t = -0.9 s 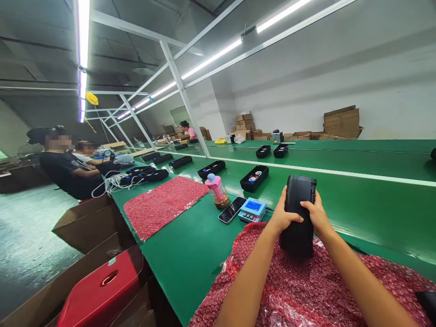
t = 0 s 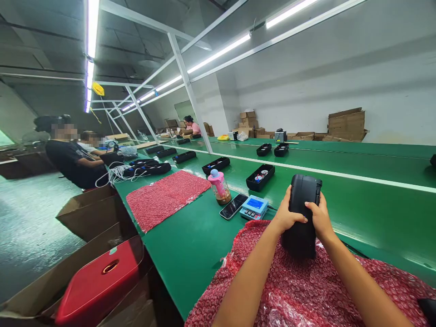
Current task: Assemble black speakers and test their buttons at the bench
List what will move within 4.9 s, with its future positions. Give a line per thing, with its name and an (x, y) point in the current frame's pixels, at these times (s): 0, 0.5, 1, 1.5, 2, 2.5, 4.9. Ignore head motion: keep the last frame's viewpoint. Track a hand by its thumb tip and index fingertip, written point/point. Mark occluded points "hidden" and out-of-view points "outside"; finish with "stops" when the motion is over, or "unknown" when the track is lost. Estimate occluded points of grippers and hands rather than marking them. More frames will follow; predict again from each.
closed black speaker: (302, 216) (302, 216) (302, 216) (301, 217) (301, 217) (301, 217) (347, 198)
black speaker body with two drivers: (261, 177) (261, 177) (261, 177) (261, 177) (261, 177) (261, 177) (286, 175)
left hand: (307, 222)/(290, 186) (307, 222)/(290, 186) (307, 222)/(290, 186) (307, 222)/(289, 186) (307, 217)/(290, 186) (306, 217)/(289, 190) (294, 157)/(287, 162)
right hand: (306, 201)/(313, 189) (307, 201)/(312, 189) (307, 201)/(312, 189) (307, 201)/(313, 189) (305, 205)/(313, 189) (305, 208)/(312, 189) (278, 240)/(276, 239)

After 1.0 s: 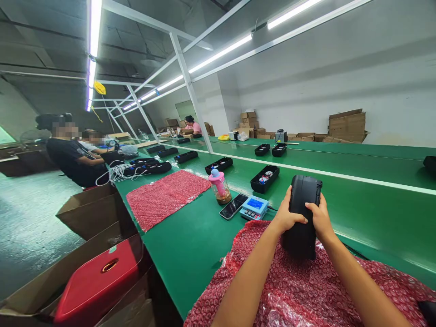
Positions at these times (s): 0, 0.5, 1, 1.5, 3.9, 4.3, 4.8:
closed black speaker: (302, 217) (301, 217) (301, 218) (301, 218) (347, 199) stops
black speaker body with two drivers: (265, 178) (265, 178) (265, 178) (265, 178) (296, 168) (298, 189) (264, 292)
left hand: (307, 222)/(290, 186) (307, 223)/(290, 187) (307, 217)/(290, 186) (306, 218)/(289, 190) (295, 158)/(287, 163) (288, 174)/(267, 192) (282, 307)/(262, 308)
right hand: (307, 202)/(313, 189) (307, 202)/(313, 190) (305, 205)/(313, 189) (305, 209)/(312, 190) (278, 240)/(276, 239) (274, 234)/(278, 235) (322, 219)/(322, 225)

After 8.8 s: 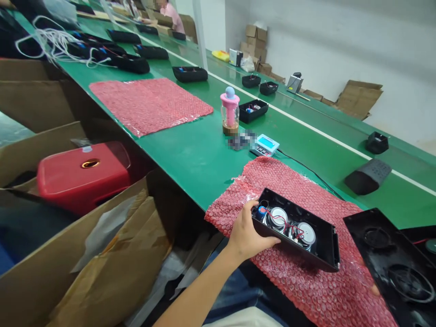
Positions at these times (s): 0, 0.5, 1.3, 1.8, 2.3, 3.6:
black speaker body with two drivers: (296, 231) (306, 209) (306, 216) stops
black speaker cover: hidden hidden (353, 261) (352, 253) (377, 233) (311, 205)
left hand: (273, 239)/(257, 204) (296, 196)/(280, 177) (286, 204)/(277, 185) (285, 207)/(275, 184) (286, 208)/(274, 184) (288, 208)/(270, 175)

